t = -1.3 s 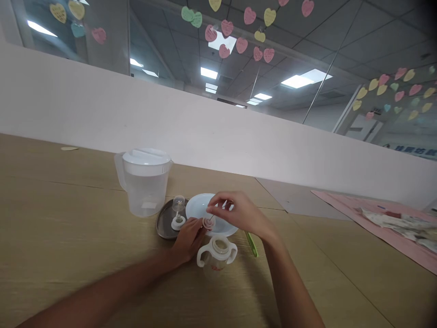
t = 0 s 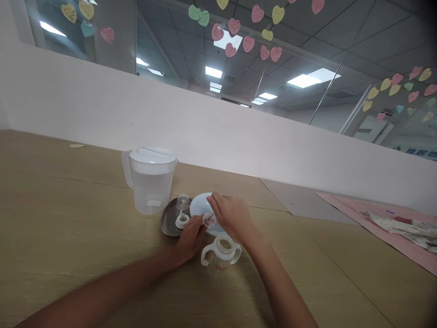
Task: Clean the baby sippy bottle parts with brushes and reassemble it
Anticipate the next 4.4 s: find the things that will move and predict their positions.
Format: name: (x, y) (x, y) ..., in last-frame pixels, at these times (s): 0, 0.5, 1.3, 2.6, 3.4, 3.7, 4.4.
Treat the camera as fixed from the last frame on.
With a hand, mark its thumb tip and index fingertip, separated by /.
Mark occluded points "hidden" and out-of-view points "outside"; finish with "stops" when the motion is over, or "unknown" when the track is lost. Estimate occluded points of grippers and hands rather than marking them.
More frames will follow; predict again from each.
thin wire straw brush: hidden hidden hidden (266, 179) (216, 213) stops
clear silicone nipple: (209, 220) (209, 222) (209, 225) (212, 222) (210, 217) (226, 220) hidden
left hand: (207, 223)/(211, 227) (208, 225)/(211, 225) (208, 226)/(213, 230) (209, 226)/(214, 228) (210, 221)/(209, 225) (206, 239)/(218, 230) (223, 268)/(228, 240)
right hand: (209, 200)/(212, 205) (201, 209)/(205, 214) (200, 211)/(206, 216) (290, 173)/(291, 194) (211, 224)/(205, 218) (232, 225)/(227, 223) (229, 210)/(223, 211)

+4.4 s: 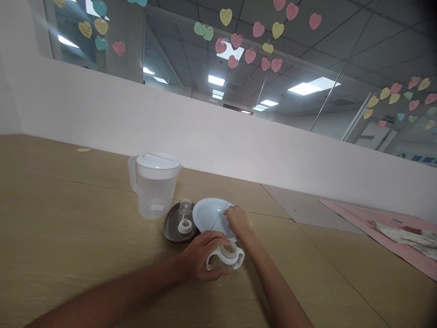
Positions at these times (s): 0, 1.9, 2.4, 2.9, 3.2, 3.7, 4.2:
white bottle collar with spout: (185, 226) hidden hidden hidden (210, 214) (221, 211) (228, 213)
left hand: (225, 274)/(231, 245) (187, 222)/(187, 206) unknown
right hand: (231, 215)/(225, 216) (230, 248)/(222, 224) (239, 241)/(229, 222) (237, 234)/(228, 218) (219, 224)/(219, 192) (215, 217)/(206, 196) (222, 211)/(218, 205)

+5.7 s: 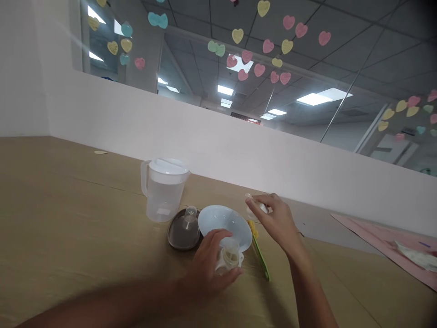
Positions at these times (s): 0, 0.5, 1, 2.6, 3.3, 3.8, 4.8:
white bottle collar with spout: (258, 209) (242, 238) (236, 249) (236, 254) stops
clear dome bottle cap: (190, 218) (190, 218) (190, 218) hidden (238, 234) (231, 243) (234, 241)
left hand: (235, 269)/(232, 238) (232, 274)/(225, 241) (226, 269)/(222, 239) unknown
right hand: (248, 200)/(247, 205) (235, 236)/(230, 230) (245, 246)/(231, 254) (225, 232)/(232, 227) (234, 251)/(232, 230) (233, 264)/(227, 240) (238, 258)/(230, 232)

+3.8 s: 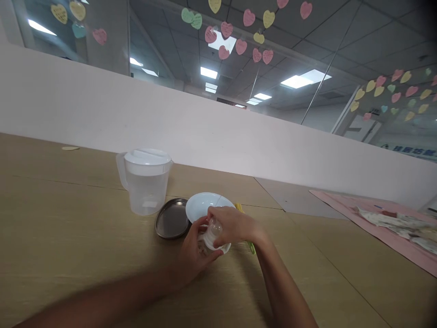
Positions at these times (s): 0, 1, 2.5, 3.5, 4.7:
clear dome bottle cap: (214, 228) (217, 226) (215, 228) (224, 206) hidden
right hand: (217, 247)/(212, 225) (221, 240)/(214, 218) (208, 245)/(202, 221) (219, 211)/(221, 207) (213, 242)/(208, 229)

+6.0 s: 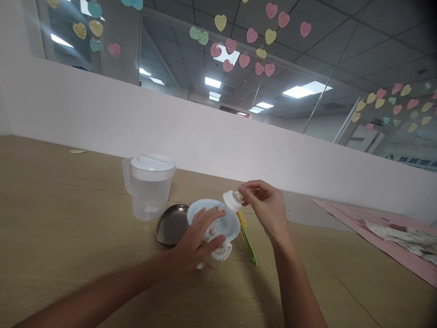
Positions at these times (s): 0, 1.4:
white bottle collar with spout: (234, 200) (213, 210)
left hand: (221, 238)/(225, 218) (221, 218)/(221, 200)
right hand: (241, 188)/(241, 189) (215, 201)/(216, 197)

